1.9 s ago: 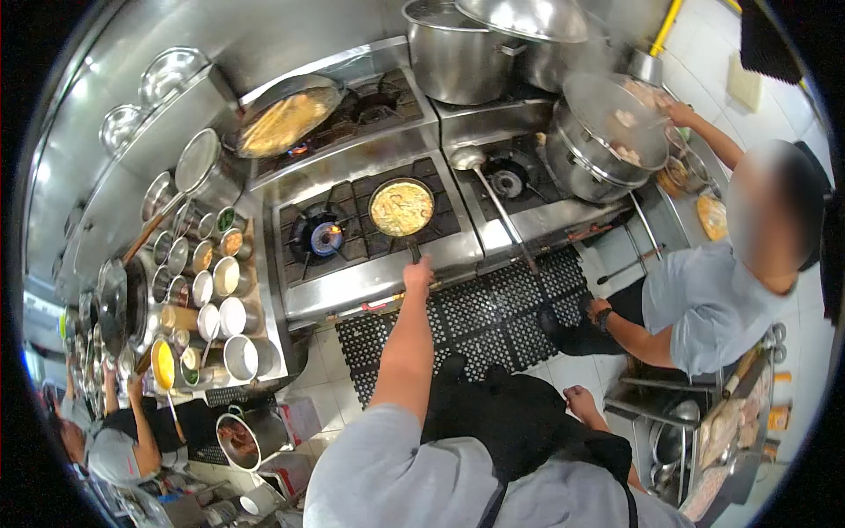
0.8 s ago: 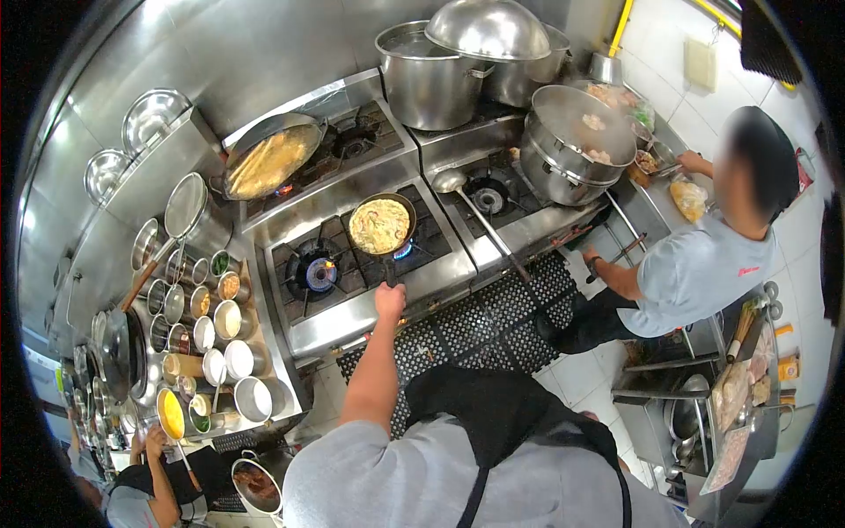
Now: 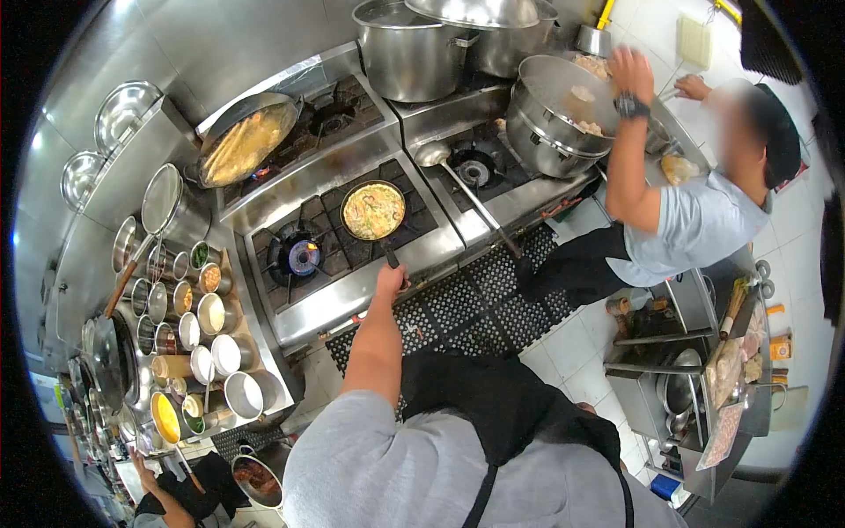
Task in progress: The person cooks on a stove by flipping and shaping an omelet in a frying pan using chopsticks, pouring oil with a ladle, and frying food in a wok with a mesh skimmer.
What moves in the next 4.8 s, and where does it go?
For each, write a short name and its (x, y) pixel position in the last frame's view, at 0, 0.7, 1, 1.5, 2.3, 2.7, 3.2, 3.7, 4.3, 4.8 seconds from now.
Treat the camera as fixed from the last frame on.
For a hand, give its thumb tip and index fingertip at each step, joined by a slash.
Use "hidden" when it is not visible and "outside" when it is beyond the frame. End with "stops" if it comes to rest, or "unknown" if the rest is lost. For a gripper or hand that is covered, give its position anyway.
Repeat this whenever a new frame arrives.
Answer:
left hand: (405, 265)/(403, 269) (393, 290)/(394, 301) (392, 387)/(389, 392) (396, 335)/(391, 336) (395, 349)/(395, 349) (391, 368)/(389, 369) (379, 427)/(354, 435) outside outside outside
right hand: (565, 414)/(567, 409) (568, 400)/(568, 402) (554, 407)/(554, 407) (560, 380)/(559, 382) (552, 401)/(554, 397) (540, 250)/(542, 254) (463, 335)/(471, 333) (406, 454)/(421, 456) (416, 466)/(423, 464) outside

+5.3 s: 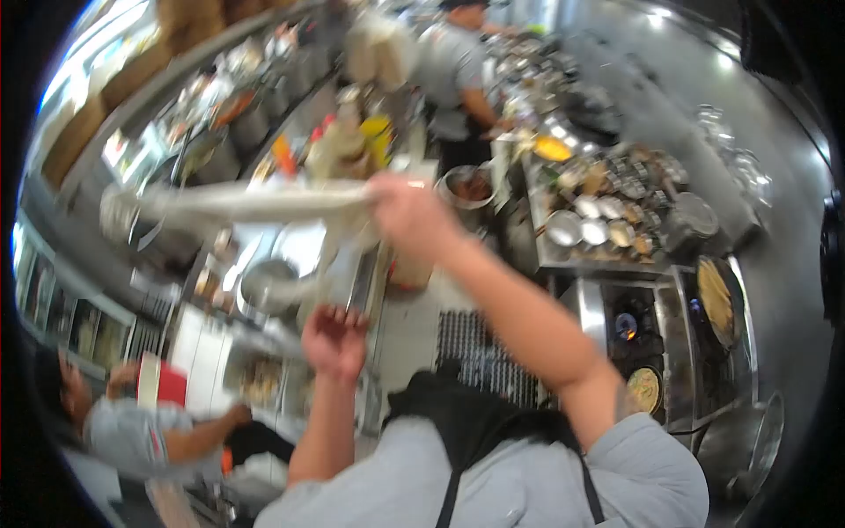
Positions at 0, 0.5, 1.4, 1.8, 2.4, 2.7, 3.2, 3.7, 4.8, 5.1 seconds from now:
small black frying pan with omelet: (643, 389) (643, 389) (643, 389) (643, 389) (643, 389) (641, 396) (630, 412) outside (564, 483) (636, 402)
long white cloth towel: (244, 203) (216, 266) hidden hidden hidden hidden hidden (195, 305) (195, 305) hidden
left hand: (319, 310)/(327, 319) (322, 301)/(333, 284) (341, 372)/(335, 350) (453, 348)/(446, 333) (606, 387)/(605, 376) (599, 391)/(595, 386) (598, 390)/(598, 381) outside (555, 432)/(556, 420) (607, 388)/(598, 380)
right hand: (382, 199)/(374, 192) (355, 310)/(342, 289) outside (497, 498)/(494, 499) outside (407, 506)/(404, 504) (484, 478)/(481, 481) (391, 400)/(386, 395) (380, 376)/(377, 375) (413, 426)/(406, 425)

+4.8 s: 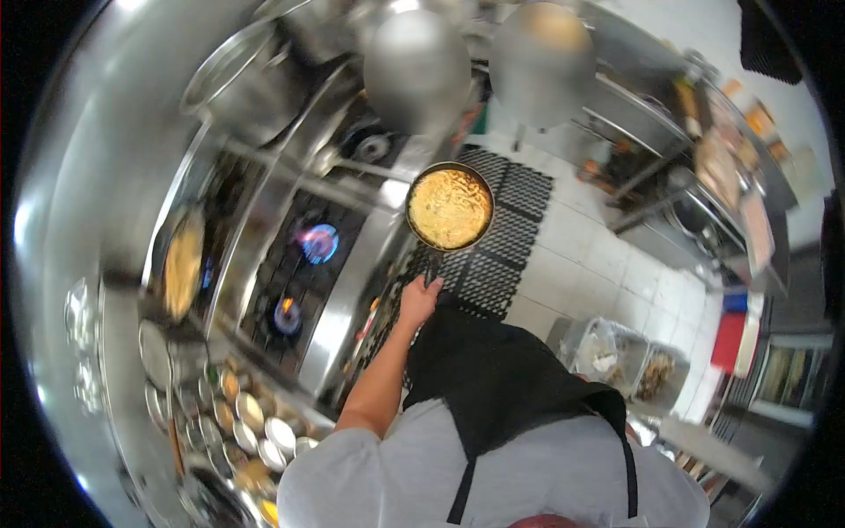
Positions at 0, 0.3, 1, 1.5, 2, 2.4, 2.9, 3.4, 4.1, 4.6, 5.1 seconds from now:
small black frying pan with omelet: (449, 207) (321, 239) (307, 238) stops
long wooden chopstick: hidden hidden hidden (325, 487) (307, 470) (310, 500) (284, 280) (307, 250) (290, 265) (278, 265) (271, 257)
long wooden chopstick: hidden hidden hidden hidden (308, 469) (310, 498) (300, 270) (316, 208) (300, 231) (293, 232) (287, 213)
left hand: (441, 278)/(432, 290) (349, 282)/(353, 294) (357, 279)/(364, 286) (329, 481)/(332, 484) (325, 470)/(327, 474) (324, 515)/(332, 517) (302, 310)/(302, 308) (309, 271)/(311, 268) (289, 284)/(292, 279) (280, 283)/(282, 282) (277, 275)/(278, 273)
right hand: (559, 381)/(560, 381) (558, 331)/(562, 332) (546, 248)/(548, 249) (458, 220)/(460, 222) (381, 299)/(381, 292) (346, 323)/(346, 317) (307, 289)/(308, 295) (329, 195)/(334, 197) (311, 216)/(318, 217) (307, 220)/(311, 222) (297, 201)/(300, 204)

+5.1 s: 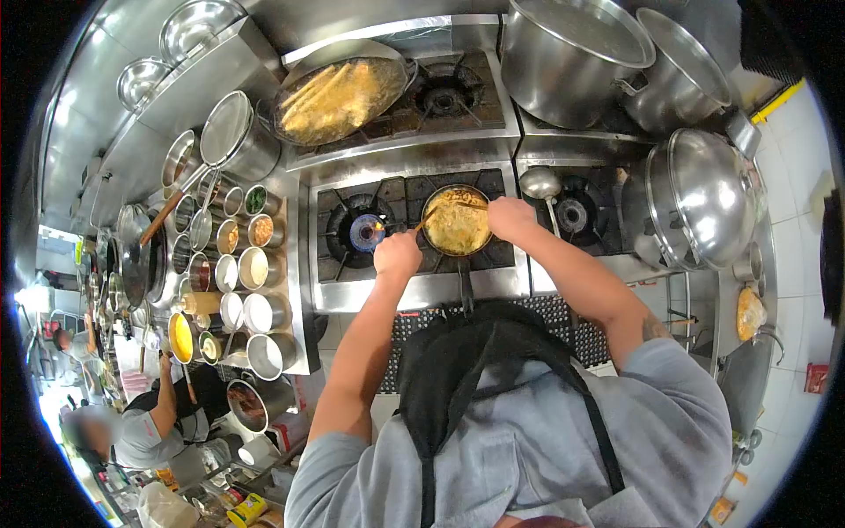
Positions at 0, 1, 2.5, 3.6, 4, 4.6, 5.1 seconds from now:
long wooden chopstick: (424, 222) (433, 221) (459, 240) (434, 247) (426, 232) (429, 220) (433, 245)
long wooden chopstick: (479, 207) (467, 205) (491, 222) (481, 230) (471, 220) (468, 229) (475, 247)
left hand: (411, 243)/(412, 237) (425, 240)/(422, 238) (445, 268)/(445, 261) (415, 265)/(418, 258) (412, 253)/(411, 248) (413, 245)/(413, 242) (420, 265)/(417, 266)
right hand: (499, 214)/(497, 216) (488, 217)/(487, 219) (514, 225)/(516, 226) (500, 236)/(501, 236) (491, 233)/(491, 234) (484, 246)/(486, 248) (496, 259)/(495, 260)

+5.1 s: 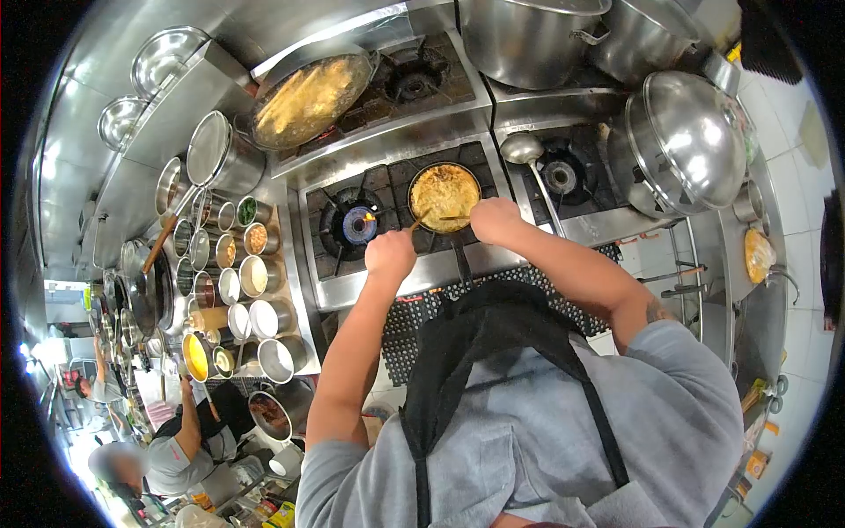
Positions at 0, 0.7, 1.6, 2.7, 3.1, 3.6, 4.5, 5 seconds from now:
long wooden chopstick: (417, 222) (436, 225) (447, 219) (453, 223) (447, 231) (450, 206) (410, 208) (413, 201)
long wooden chopstick: (459, 218) (482, 205) (479, 189) (481, 185) (479, 199) (480, 180) (447, 195) (448, 187)
left hand: (407, 243)/(406, 245) (414, 245)/(417, 239) (433, 245)/(434, 242) (439, 239)/(442, 236) (432, 242)/(434, 239) (439, 231)/(439, 226) (401, 227)/(400, 227) (405, 219)/(402, 222)
right hand: (483, 226)/(483, 227) (505, 208)/(504, 208) (504, 188)/(505, 188) (502, 181)/(502, 181) (502, 188)/(502, 188) (502, 177)/(502, 178) (471, 199)/(472, 201) (469, 196)/(471, 199)

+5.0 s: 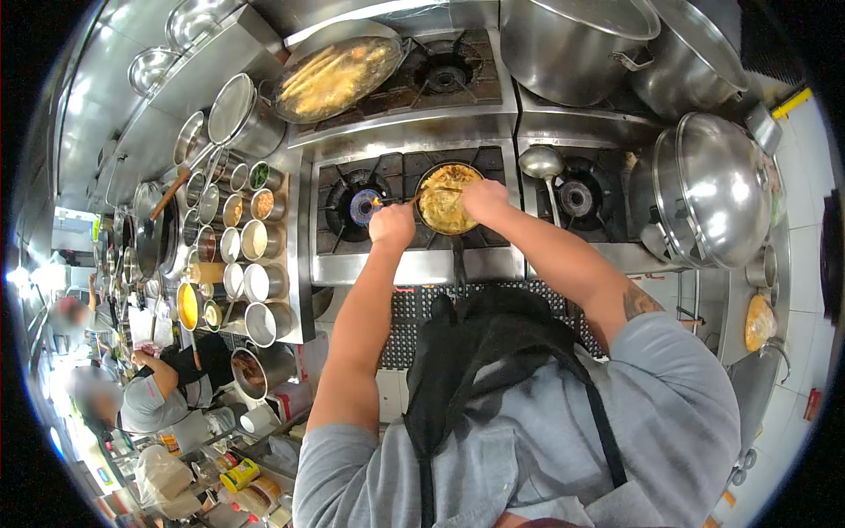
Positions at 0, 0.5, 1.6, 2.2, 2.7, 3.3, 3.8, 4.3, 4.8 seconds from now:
long wooden chopstick: (417, 197) (422, 233) (263, 339) stops
long wooden chopstick: (456, 189) (478, 209) (265, 339) stops
long steel ladle: (552, 205) (552, 205) (457, 171) (323, 131) (328, 124) (467, 254) (469, 244) (485, 216) (484, 219)
left hand: (404, 214)/(402, 216) (413, 258)/(411, 261) (264, 349)/(265, 346) (246, 356)/(239, 356) (282, 400)/(272, 400) (340, 425)/(331, 425) (337, 412)/(326, 408) (343, 417)/(332, 413) (337, 404)/(327, 399)
right hand: (473, 203)/(475, 206) (498, 230)/(496, 232) (480, 264)/(489, 252) (322, 164)/(333, 168) (325, 157)/(331, 166) (487, 290)/(492, 291) (485, 279)/(488, 278) (507, 264)/(514, 248) (502, 274)/(501, 264)

